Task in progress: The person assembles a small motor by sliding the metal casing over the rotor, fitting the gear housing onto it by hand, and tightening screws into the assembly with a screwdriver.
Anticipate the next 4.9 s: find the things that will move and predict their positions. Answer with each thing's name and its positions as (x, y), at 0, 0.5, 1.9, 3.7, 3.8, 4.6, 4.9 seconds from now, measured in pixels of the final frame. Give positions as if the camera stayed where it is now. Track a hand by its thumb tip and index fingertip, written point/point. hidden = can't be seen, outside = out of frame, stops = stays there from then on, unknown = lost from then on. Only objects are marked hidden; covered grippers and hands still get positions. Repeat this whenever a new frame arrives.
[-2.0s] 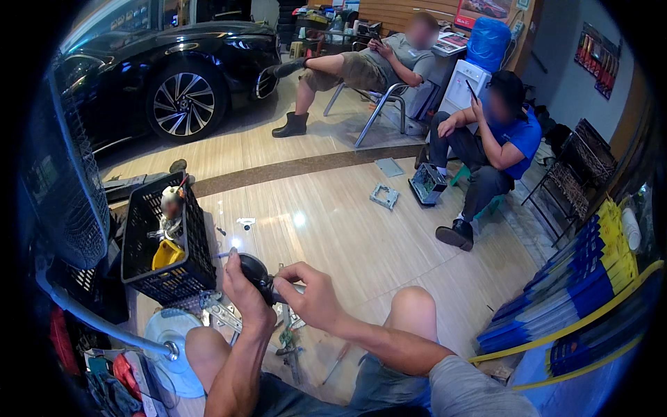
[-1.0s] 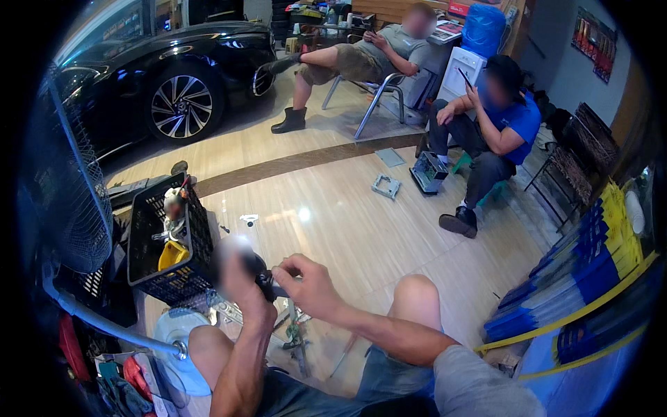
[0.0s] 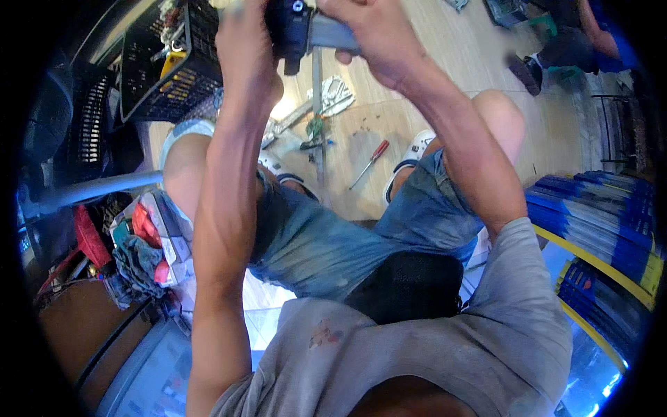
small motor with black gear housing and metal casing: (307, 28) (292, 47) (250, 42) (231, 14) (233, 13) (248, 9) (250, 11)
small metal screw: (367, 129) (367, 129) hidden outside outside (273, 13) hidden
left hand: outside outside (135, 49)/(170, 28) (183, 25)/outside (185, 22)/outside (191, 18)/outside (192, 28)/(222, 5)
right hand: outside/(315, 7) outside (369, 126)/(371, 121) outside outside (269, 14)/outside (258, 31)/(252, 14)

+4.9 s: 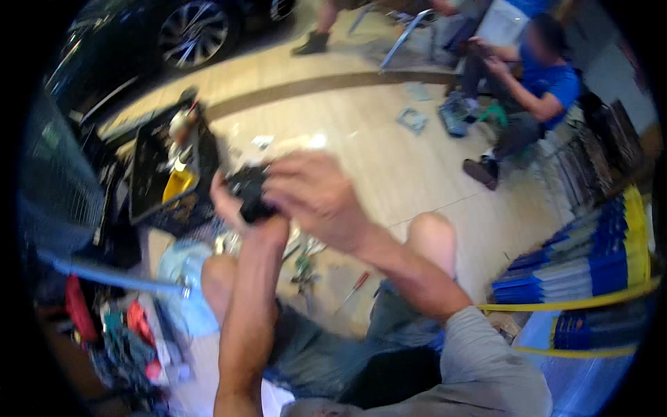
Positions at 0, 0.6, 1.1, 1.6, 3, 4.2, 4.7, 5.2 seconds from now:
small motor with black gear housing and metal casing: (255, 191) (251, 207) stops
left hand: (209, 189)/(232, 175) (212, 187)/(245, 177) stops
right hand: (266, 214)/(262, 202) (270, 218)/(265, 207) (271, 219)/(267, 209) (270, 217)/(268, 205) (270, 213)/(273, 205) stops

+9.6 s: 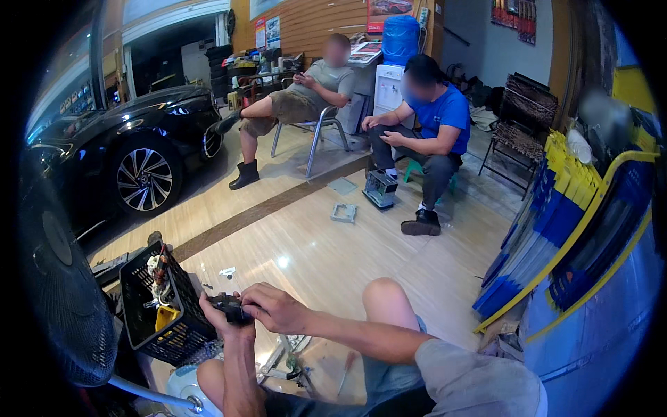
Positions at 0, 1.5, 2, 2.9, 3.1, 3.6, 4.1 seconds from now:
small motor with black gear housing and metal casing: (235, 309) hidden (219, 300) (248, 295) (249, 297) stops
small metal screw: hidden hidden hidden (242, 277) (248, 298) (256, 304) (257, 306)
left hand: (205, 291)/(221, 294) (191, 297)/(196, 296) (181, 297)/(198, 290) (201, 298)/(229, 287) (206, 296)/(232, 286) (213, 294)/(242, 287) (214, 296)/(243, 287)
right hand: (250, 309)/(249, 302) (339, 351)/(342, 350) (338, 361)/(337, 360) (250, 282)/(241, 277) (257, 299)/(247, 295) (265, 303)/(256, 298) (265, 305)/(258, 300)

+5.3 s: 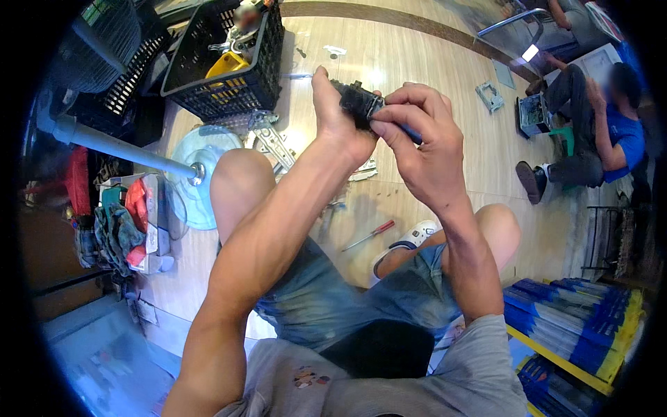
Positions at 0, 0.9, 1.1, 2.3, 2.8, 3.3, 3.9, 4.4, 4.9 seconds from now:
right hand: (383, 126)/(382, 116) (375, 126)/(375, 115) (375, 127)/(376, 116) (375, 126)/(383, 116) (373, 125)/(383, 116) (371, 125)/(381, 115) (374, 128)/(379, 117) (373, 128)/(382, 120) (365, 130)/(382, 121)

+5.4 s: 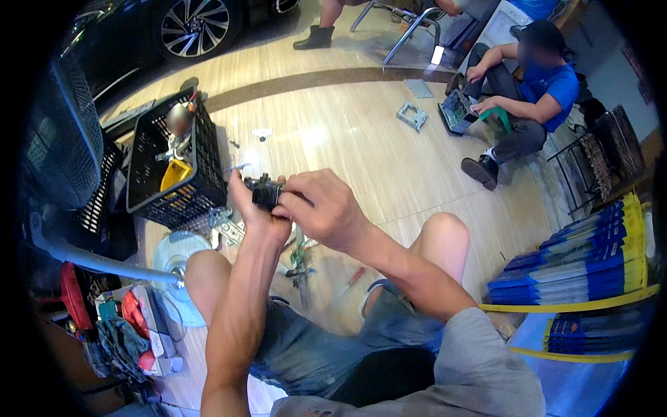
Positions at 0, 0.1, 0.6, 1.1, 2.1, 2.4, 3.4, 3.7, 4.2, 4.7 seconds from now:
small motor with black gear housing and metal casing: (273, 195) (271, 197) (270, 195) (273, 195) (275, 197) (273, 202) (280, 196) (282, 194) stops
left hand: (233, 171)/(263, 169) (234, 173)/(263, 169) (235, 171)/(266, 168) (239, 174)/(268, 168) (242, 180)/(270, 169) (238, 180)/(265, 167) (237, 164)/(269, 162) stops
right hand: (282, 214)/(289, 204) (280, 214)/(289, 204) (277, 214)/(291, 204) (277, 210)/(293, 200) (286, 213)/(293, 200) (295, 213)/(290, 203) (297, 202)/(292, 194) stops

